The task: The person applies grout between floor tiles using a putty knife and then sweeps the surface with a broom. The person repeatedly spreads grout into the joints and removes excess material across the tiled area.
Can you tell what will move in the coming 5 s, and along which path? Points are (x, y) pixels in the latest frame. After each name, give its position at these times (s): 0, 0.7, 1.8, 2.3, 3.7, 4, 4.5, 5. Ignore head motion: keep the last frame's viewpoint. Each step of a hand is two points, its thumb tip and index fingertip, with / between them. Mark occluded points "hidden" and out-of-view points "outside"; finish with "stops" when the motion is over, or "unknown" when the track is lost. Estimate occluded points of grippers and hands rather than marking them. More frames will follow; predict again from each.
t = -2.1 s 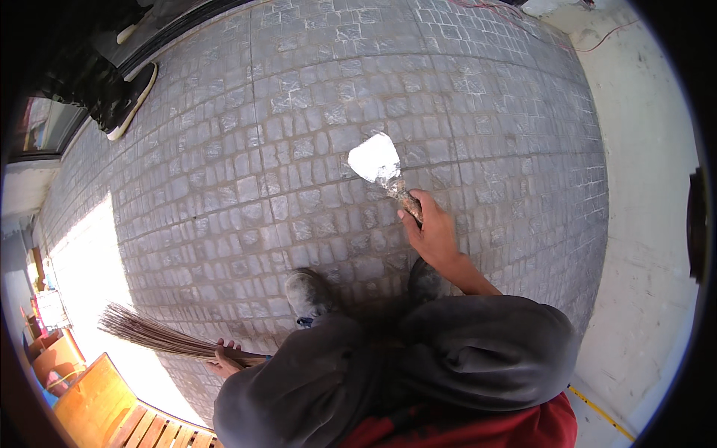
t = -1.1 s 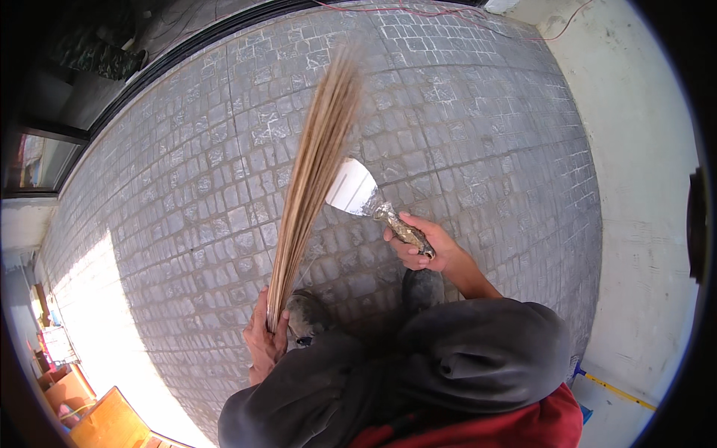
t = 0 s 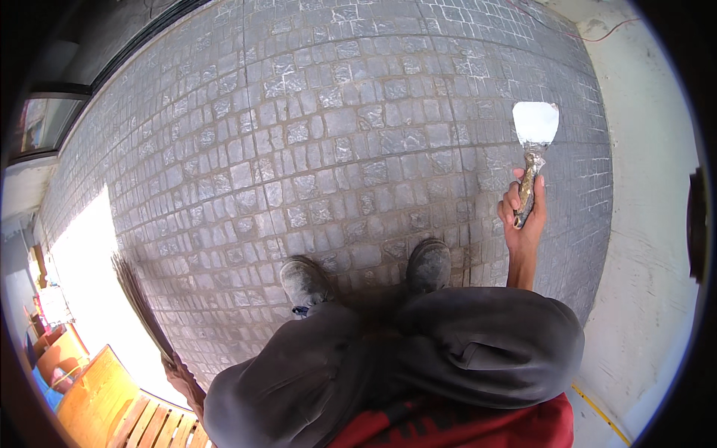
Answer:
metal putty knife with worn handle: (534, 150) (545, 164) (527, 139) (534, 155) (496, 129) (518, 145) (405, 137) (245, 251)
stick broom with blue band: (155, 330) (247, 201) (259, 186) (249, 100) (219, 271) (167, 335) (184, 350) (184, 350)
left hand: (172, 353)/(164, 350) (235, 255)/(225, 244) (249, 260)/(228, 239) (228, 153)/(222, 132) (226, 324)/(211, 312) (175, 339)/(166, 341) (270, 257)/(267, 246) (254, 265)/(267, 246)
right hand: (541, 176)/(516, 168) (550, 193)/(525, 182) (524, 167)/(495, 160) (536, 181)/(511, 174) (505, 162)/(478, 159) (519, 176)/(493, 171) (429, 168)/(413, 162) (292, 273)/(275, 242)

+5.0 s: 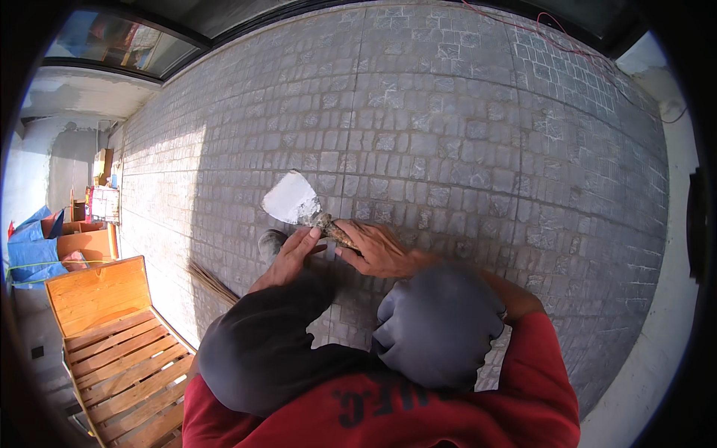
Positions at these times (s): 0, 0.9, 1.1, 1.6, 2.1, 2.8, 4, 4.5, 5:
metal putty knife with worn handle: (311, 216) (289, 95) (328, 145) (274, 68) (348, 19) (354, 26) (341, 125) (339, 167) (316, 186)
left hand: (315, 228)/(331, 222) (287, 95)/(291, 102) (319, 142)/(318, 150) (279, 69)/(272, 78) (355, 16)/(345, 25) (356, 28)/(349, 31) (346, 127)/(338, 133) (344, 171)/(335, 171) (320, 189)/(312, 195)
right hand: (342, 246)/(338, 218) (365, 239)/(350, 259) (311, 250)/(318, 262) (422, 120)/(428, 130) (423, 123)/(429, 137) (422, 120)/(428, 134) (421, 112)/(429, 126) stops

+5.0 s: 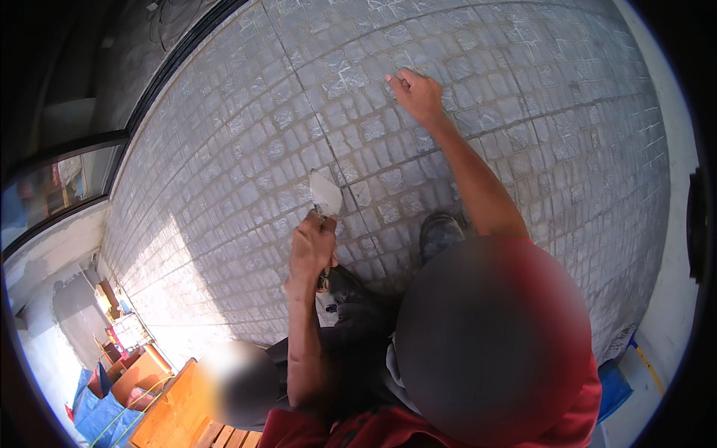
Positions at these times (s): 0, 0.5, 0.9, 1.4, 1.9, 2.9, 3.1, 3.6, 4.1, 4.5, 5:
metal putty knife with worn handle: (326, 217) (191, 175) (293, 218) (305, 229) (305, 223) (365, 211) (359, 175) (407, 116) (395, 189) (459, 96) (449, 102)
stick broom with blue band: (254, 349) (254, 349) (254, 349) (294, 350) (284, 349) (198, 297) (215, 272) (227, 263) (226, 253) (339, 241) (298, 250)
left hand: (332, 218)/(327, 228) (188, 176)/(207, 179) (287, 234)/(290, 216) (303, 351)/(299, 373) (300, 351)/(302, 365) (220, 316)/(221, 314) (241, 311)/(236, 308) (253, 299)/(249, 294) (239, 287)/(231, 283) (297, 281)/(287, 271) (259, 304)/(246, 287)
right hand: (389, 76)/(404, 84) (360, 142)/(361, 150) (305, 238)/(314, 237) (323, 237)/(327, 239) (328, 242)/(328, 233) (391, 222)/(378, 205) (395, 193)/(371, 173) (424, 155)/(420, 132) (422, 194)/(412, 190) (478, 132)/(453, 119) (469, 131)/(446, 119)

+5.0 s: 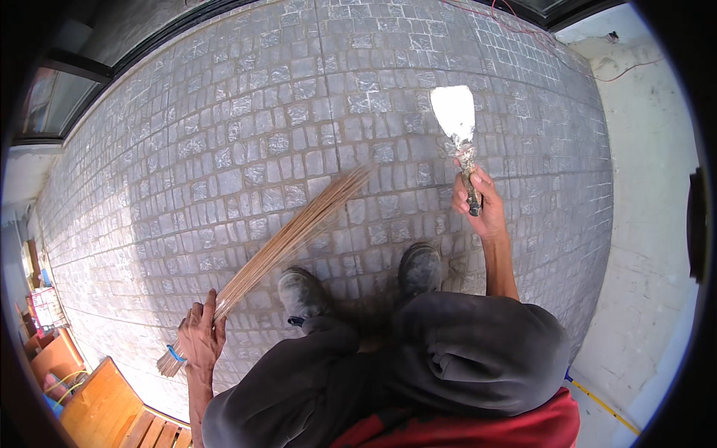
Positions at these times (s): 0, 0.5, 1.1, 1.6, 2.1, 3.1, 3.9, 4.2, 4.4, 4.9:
metal putty knife with worn handle: (464, 147) (487, 159) (475, 161) (463, 161) (456, 167) (449, 166) (440, 157) (457, 161) (459, 168) (460, 145)
stick broom with blue band: (263, 260) (230, 248) (174, 176) (250, 257) (263, 230) (272, 167) (298, 100) (192, 114) (142, 218) (287, 253)
left hand: (216, 312)/(203, 290) (178, 287)/(172, 259) (172, 223)/(160, 204) (201, 312)/(204, 284) (214, 295)/(211, 268) (241, 225)/(227, 195) (280, 137)/(273, 114) (178, 143)/(170, 140) (135, 209)/(134, 209) (262, 291)/(254, 267)
right hand: (476, 174)/(455, 160) (495, 183)/(477, 168) (484, 184)/(469, 171) (469, 185)/(456, 174) (461, 188)/(452, 184) (455, 189)/(446, 181) (449, 181)/(442, 179) (454, 184)/(446, 180) (463, 188)/(454, 183) (469, 169)/(453, 159)

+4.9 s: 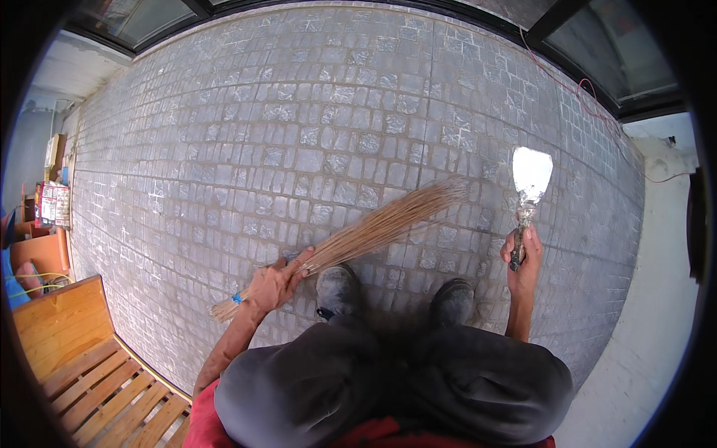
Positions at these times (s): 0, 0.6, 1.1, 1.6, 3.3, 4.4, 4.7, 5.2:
metal putty knife with worn handle: (527, 205) (497, 176) (448, 202) (376, 220) (181, 187) (372, 209) (370, 213) (185, 188)
stick broom with blue band: (342, 246) (226, 266) (222, 336) stops
left hand: (298, 274)/(299, 249) (224, 304)/(208, 293) (219, 301)/(204, 297) (381, 236)/(384, 224) (187, 189)/(184, 188) (376, 214)/(374, 207) (359, 218)/(360, 211) (193, 189)/(187, 187)
right hand: (528, 228)/(516, 215) (508, 200)/(488, 191) (458, 228)/(449, 211) (400, 286)/(411, 245) (435, 303)/(441, 286) (426, 302)/(433, 290) stops

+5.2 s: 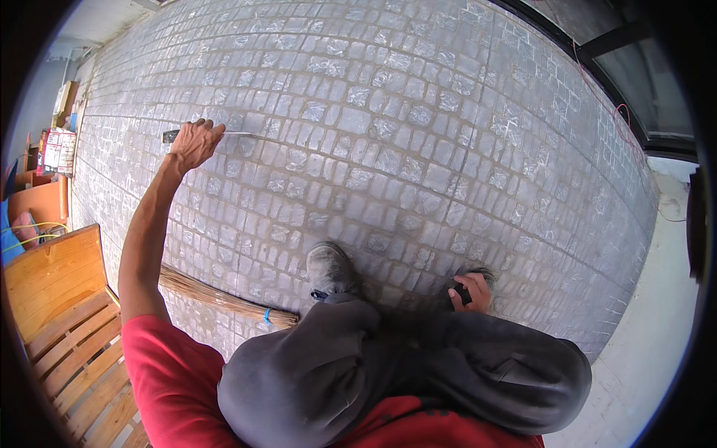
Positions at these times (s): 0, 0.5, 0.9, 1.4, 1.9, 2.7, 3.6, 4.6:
metal putty knife with worn handle: (211, 133) (371, 198) (421, 216) (416, 220) (523, 218) (575, 186) (569, 151) (376, 30)
stick broom with blue band: (224, 299) (224, 299) (224, 299) (196, 299) (355, 217) (380, 223) (432, 84) (254, 131)
left hand: (220, 135)/(213, 132) (359, 187)/(385, 190) (233, 269)/(215, 273) (215, 300)/(210, 303) (320, 269)/(311, 250) (349, 246)/(336, 232) (391, 130)/(388, 102) (272, 245)/(256, 219)
right hand: (451, 290)/(457, 279) (412, 244)/(400, 235) (433, 242)/(419, 242) (429, 237)/(412, 241) (540, 240)/(518, 238) (562, 208)/(545, 202) (558, 179)/(525, 177) (392, 44)/(370, 63)

